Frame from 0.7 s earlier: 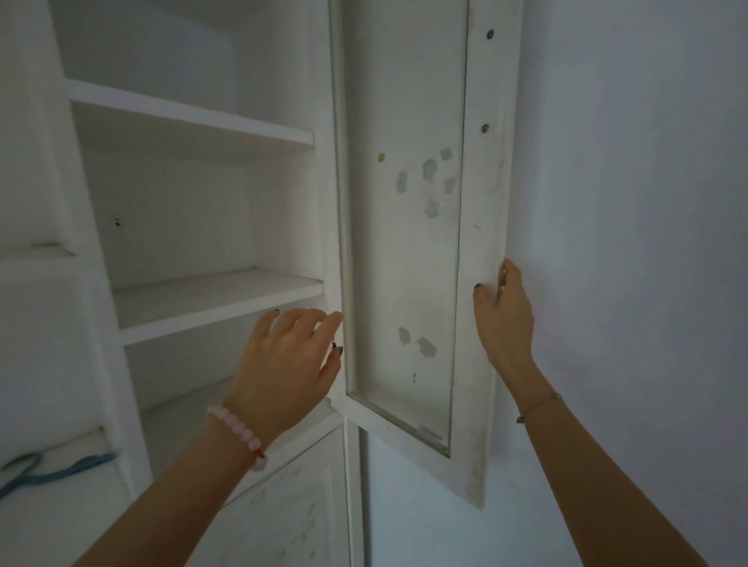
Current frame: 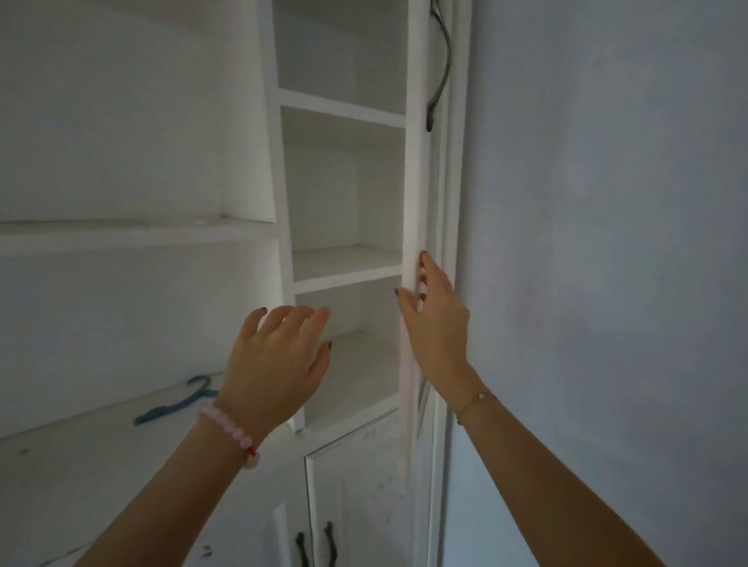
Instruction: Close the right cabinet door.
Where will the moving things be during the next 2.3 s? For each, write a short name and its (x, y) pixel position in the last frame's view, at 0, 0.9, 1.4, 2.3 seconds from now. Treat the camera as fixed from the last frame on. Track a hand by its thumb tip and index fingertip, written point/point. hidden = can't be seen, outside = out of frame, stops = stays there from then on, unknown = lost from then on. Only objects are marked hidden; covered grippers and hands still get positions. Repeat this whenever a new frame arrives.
white glass-paneled cabinet door: (425, 222) (380, 216) (384, 218) (371, 225)
left hand: (319, 343)/(315, 324) (241, 351)/(231, 335) (267, 357)/(255, 345) (260, 365)/(247, 354)
right hand: (403, 285)/(424, 250) (294, 288)/(312, 247) (309, 295)/(313, 253) (281, 294)/(304, 251)

